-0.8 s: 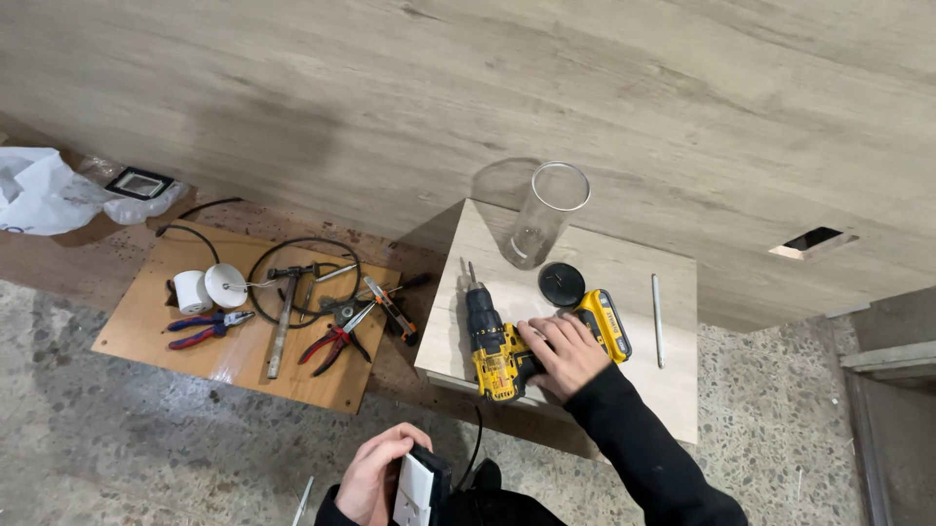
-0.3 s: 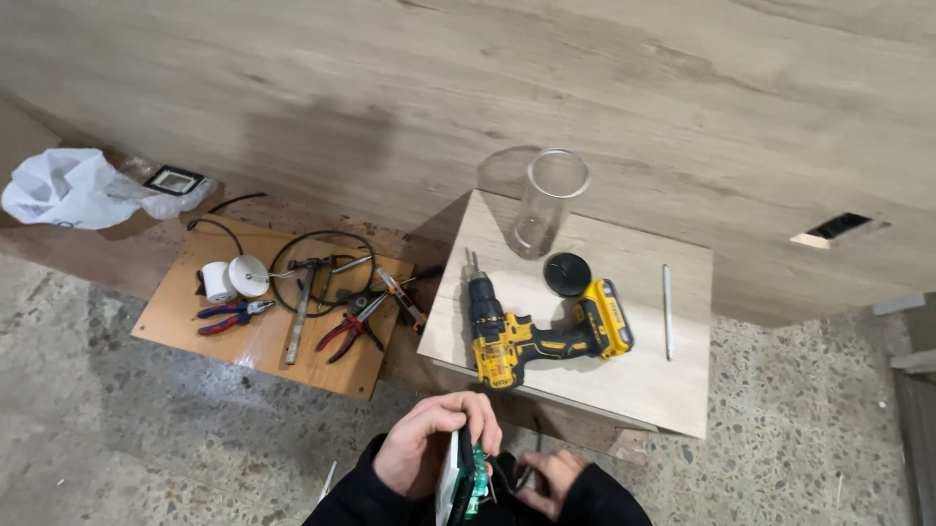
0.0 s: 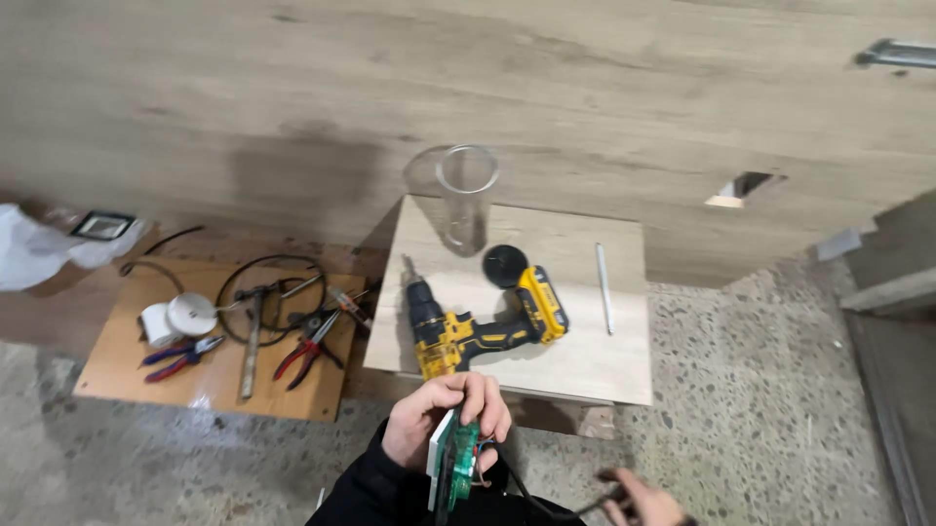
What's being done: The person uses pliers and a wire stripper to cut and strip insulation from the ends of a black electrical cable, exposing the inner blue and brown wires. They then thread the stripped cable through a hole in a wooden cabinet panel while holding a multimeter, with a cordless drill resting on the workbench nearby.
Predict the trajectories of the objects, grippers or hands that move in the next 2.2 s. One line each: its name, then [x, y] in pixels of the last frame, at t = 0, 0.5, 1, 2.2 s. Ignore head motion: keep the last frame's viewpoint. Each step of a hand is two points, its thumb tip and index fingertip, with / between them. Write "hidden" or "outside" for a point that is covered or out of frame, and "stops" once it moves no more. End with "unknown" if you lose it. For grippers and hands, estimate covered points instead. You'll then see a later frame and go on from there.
switch panel with green circuit board: [453, 460] [573, 418] [701, 358] [700, 289]
black electrical cable with stripped ends: [567, 513] [689, 400] [743, 300] [710, 245]
left hand: [457, 389]/[460, 420] [571, 361]/[574, 386] [682, 308]/[682, 321] [657, 244]/[664, 257]
right hand: [610, 502]/[603, 474] [731, 353]/[726, 343] [753, 225]/[770, 229] [754, 203]/[733, 215]

